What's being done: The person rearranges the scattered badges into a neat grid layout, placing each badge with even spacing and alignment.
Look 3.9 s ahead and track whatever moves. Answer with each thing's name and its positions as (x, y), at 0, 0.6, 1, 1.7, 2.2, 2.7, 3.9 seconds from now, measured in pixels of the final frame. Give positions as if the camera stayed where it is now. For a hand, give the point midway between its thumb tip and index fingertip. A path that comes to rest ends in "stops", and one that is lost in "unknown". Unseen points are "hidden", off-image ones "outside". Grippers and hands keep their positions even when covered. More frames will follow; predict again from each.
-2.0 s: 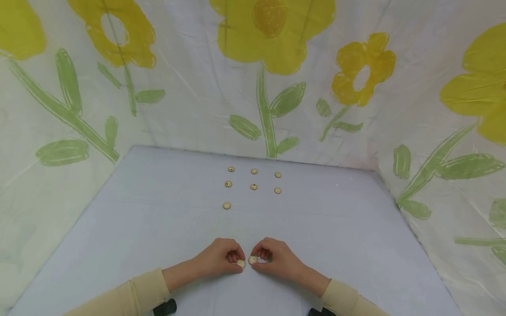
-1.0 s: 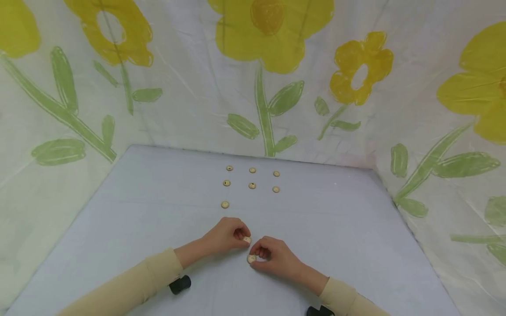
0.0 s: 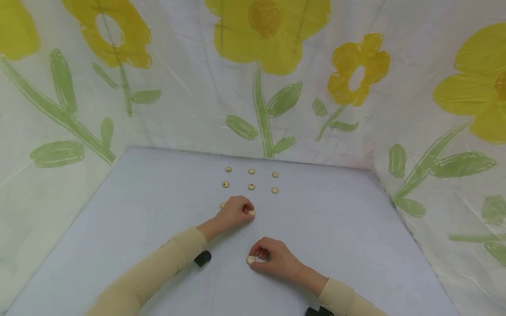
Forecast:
left hand: (249, 214) (249, 208) (250, 208) (250, 208) (248, 210) (246, 220) (240, 258)

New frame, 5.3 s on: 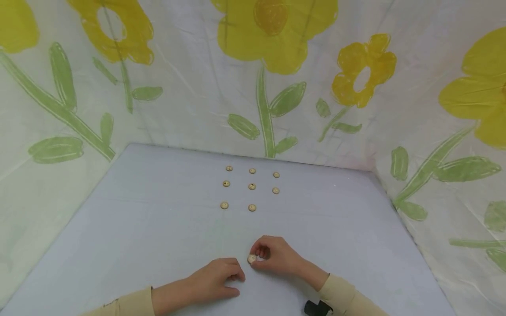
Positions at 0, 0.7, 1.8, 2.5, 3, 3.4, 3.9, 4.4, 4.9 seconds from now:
small round cream badge: (252, 258) (259, 242) (273, 218) (278, 211) stops
right hand: (248, 259) (256, 242) (270, 219) (274, 212) (275, 211) (275, 212) (276, 211) (278, 217) (273, 225)

